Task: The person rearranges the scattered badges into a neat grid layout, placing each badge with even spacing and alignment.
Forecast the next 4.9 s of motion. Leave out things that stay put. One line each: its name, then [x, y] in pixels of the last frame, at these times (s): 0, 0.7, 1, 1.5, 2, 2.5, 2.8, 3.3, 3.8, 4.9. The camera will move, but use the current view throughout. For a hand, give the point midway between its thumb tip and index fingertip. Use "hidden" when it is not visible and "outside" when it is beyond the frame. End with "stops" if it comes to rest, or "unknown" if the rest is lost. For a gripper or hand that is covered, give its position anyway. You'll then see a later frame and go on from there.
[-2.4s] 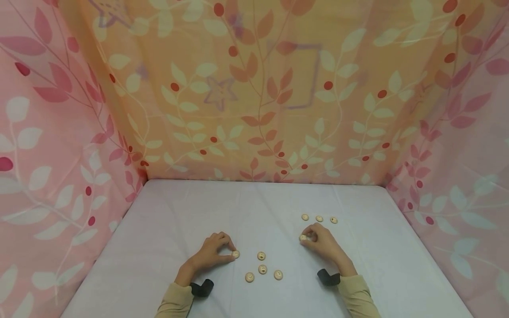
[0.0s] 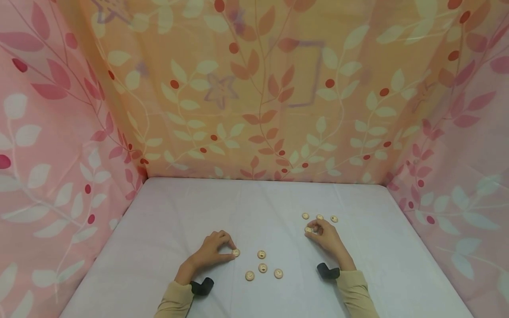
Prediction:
right hand: [307, 232] [305, 236] [301, 238] [296, 245] [289, 253] [283, 261] [280, 267] [276, 275] [276, 277] [280, 270]

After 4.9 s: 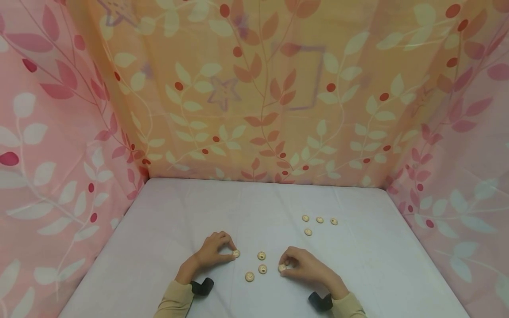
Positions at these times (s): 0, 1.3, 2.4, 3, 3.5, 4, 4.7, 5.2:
round gold badge: [282, 268] [303, 251] [320, 237] [323, 234] stops
right hand: [280, 271] [301, 253] [319, 239] [323, 236] [323, 234] [323, 234] [323, 234] [320, 237]

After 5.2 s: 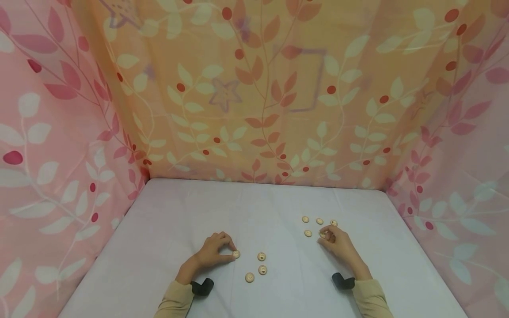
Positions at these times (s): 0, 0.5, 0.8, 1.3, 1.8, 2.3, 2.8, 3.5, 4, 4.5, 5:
round gold badge: [262, 256] [262, 256] [262, 256] [262, 256] [262, 256] [262, 256] [262, 256] [261, 255] [263, 254] [269, 252] [278, 249]
right hand: [320, 238] [311, 241] [304, 242] [294, 241] [282, 245] [272, 250] [263, 255] [260, 258] [261, 258] [268, 255] [277, 252]

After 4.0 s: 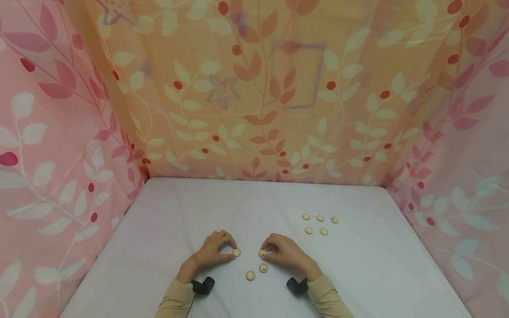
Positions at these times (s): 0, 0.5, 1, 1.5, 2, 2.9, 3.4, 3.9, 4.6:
round gold badge: [263, 253] [269, 250] [278, 247] [290, 241] [300, 238] [321, 233] [330, 233] [336, 232] [339, 232]
right hand: [261, 256] [268, 253] [277, 250] [289, 244] [300, 242] [320, 237] [330, 235] [338, 234] [339, 234]

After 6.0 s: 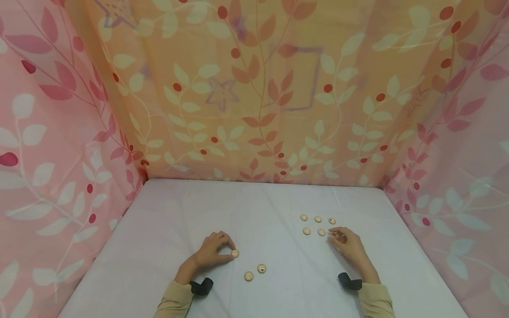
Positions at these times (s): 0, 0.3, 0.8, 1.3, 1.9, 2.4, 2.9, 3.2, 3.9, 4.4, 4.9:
right hand: [330, 237] [323, 237] [311, 239] [295, 242] [279, 246] [270, 250] [265, 256] [264, 258] [259, 266] [260, 270] [261, 270]

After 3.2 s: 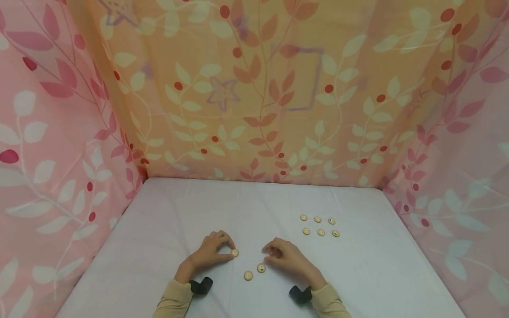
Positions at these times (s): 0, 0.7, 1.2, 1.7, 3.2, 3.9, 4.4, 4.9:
round gold badge: [261, 268] [261, 268] [261, 266] [262, 266] [285, 249] [298, 246] [305, 247] [308, 247]
right hand: [263, 258] [259, 266] [260, 270] [261, 270] [284, 252] [298, 249] [304, 250] [308, 250]

